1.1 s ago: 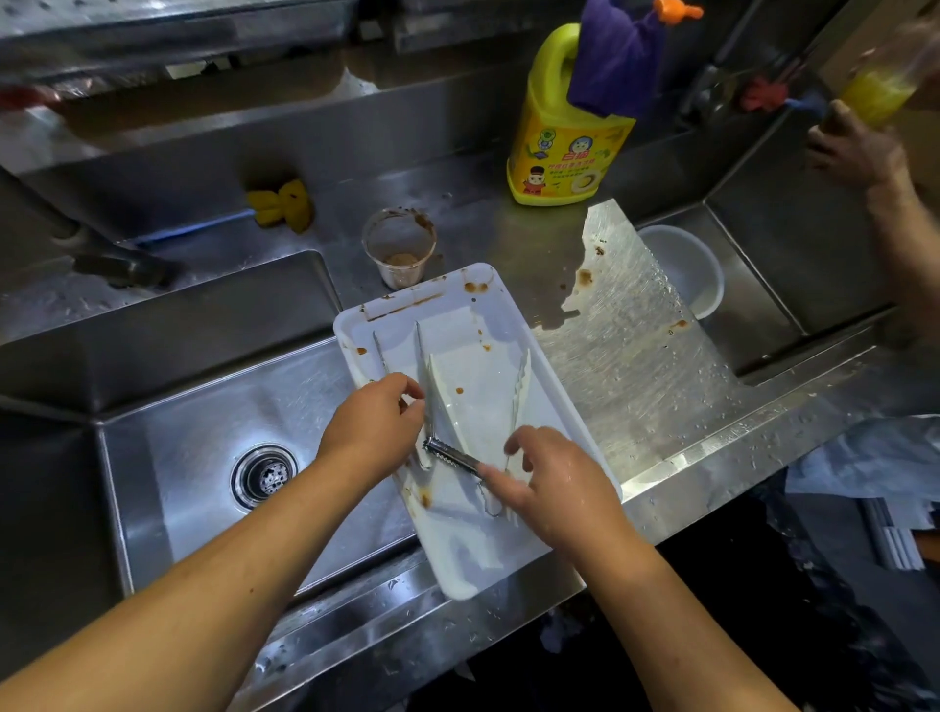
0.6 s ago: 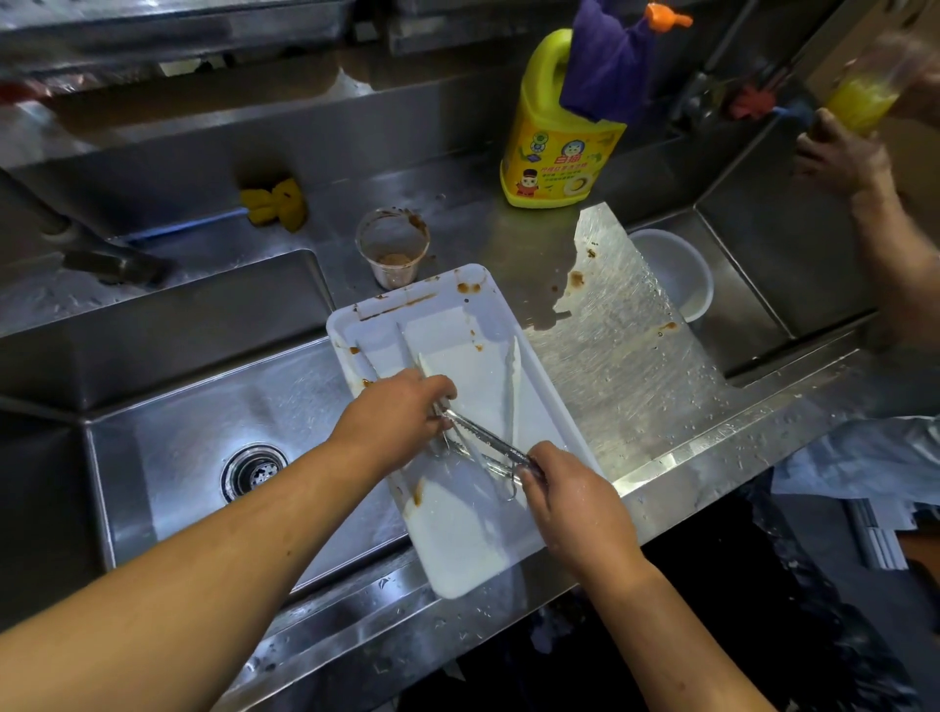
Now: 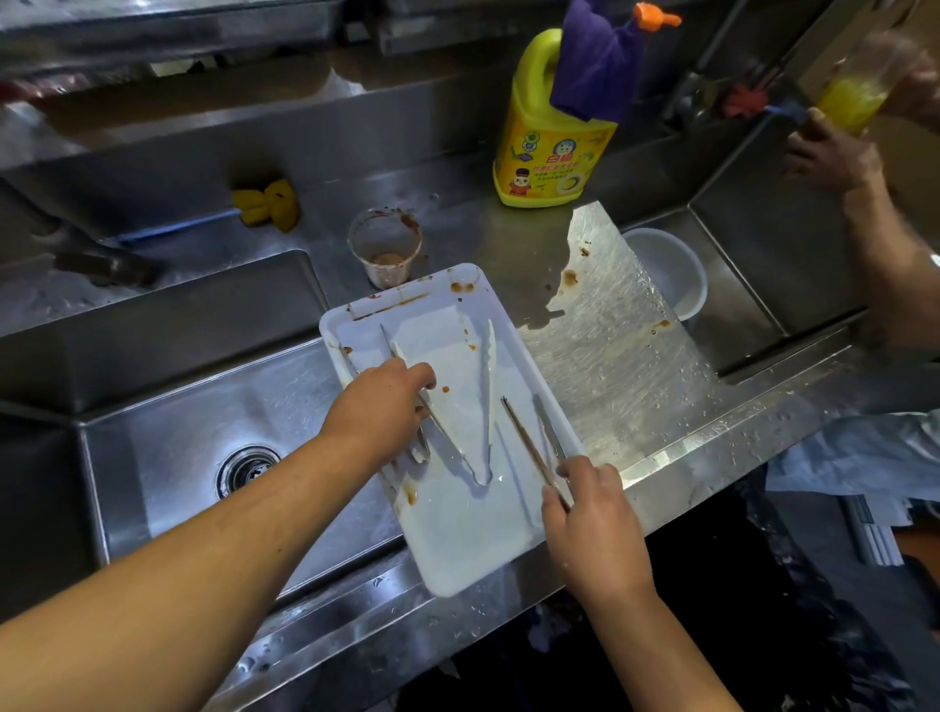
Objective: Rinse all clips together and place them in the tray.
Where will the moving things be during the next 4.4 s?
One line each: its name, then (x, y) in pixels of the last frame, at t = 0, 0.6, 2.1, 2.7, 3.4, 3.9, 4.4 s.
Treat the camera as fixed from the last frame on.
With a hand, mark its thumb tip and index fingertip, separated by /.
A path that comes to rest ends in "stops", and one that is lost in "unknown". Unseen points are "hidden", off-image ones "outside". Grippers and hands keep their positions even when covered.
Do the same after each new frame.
metal tongs: (539, 449) (505, 404) (508, 402) (500, 366) (506, 385) (514, 399) (519, 402)
white plastic tongs: (460, 404) (434, 387) (440, 396) (444, 405) (452, 426) (464, 444) (468, 456)
metal tongs: (382, 379) (379, 404) (372, 385) (376, 392) (379, 395) (375, 394) (369, 378)
left hand: (423, 403)/(429, 377) (441, 463)/(419, 459) (446, 449)/(433, 422) (473, 463)/(447, 441) (477, 501)/(455, 478) (429, 484)/(414, 453) (404, 434)/(402, 406)
right hand: (549, 493)/(561, 478) (504, 435)/(532, 403) (512, 430)/(532, 405) (493, 383)/(519, 358) (512, 399)/(525, 385) (512, 475)/(518, 440) (511, 470)/(520, 452)

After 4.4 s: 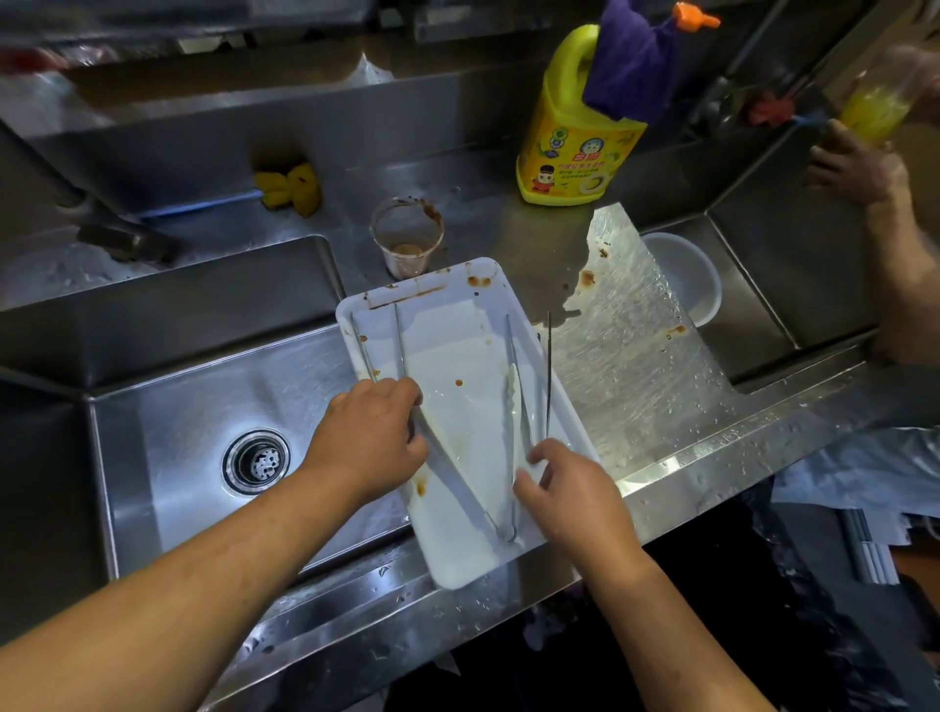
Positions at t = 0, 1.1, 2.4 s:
metal tongs: (533, 399) (508, 344) (509, 338)
left hand: (418, 425)/(417, 397) (457, 448)/(455, 429) (404, 366)/(393, 395)
right hand: (523, 467)/(531, 449) (526, 396)/(542, 385) (532, 377)/(539, 368)

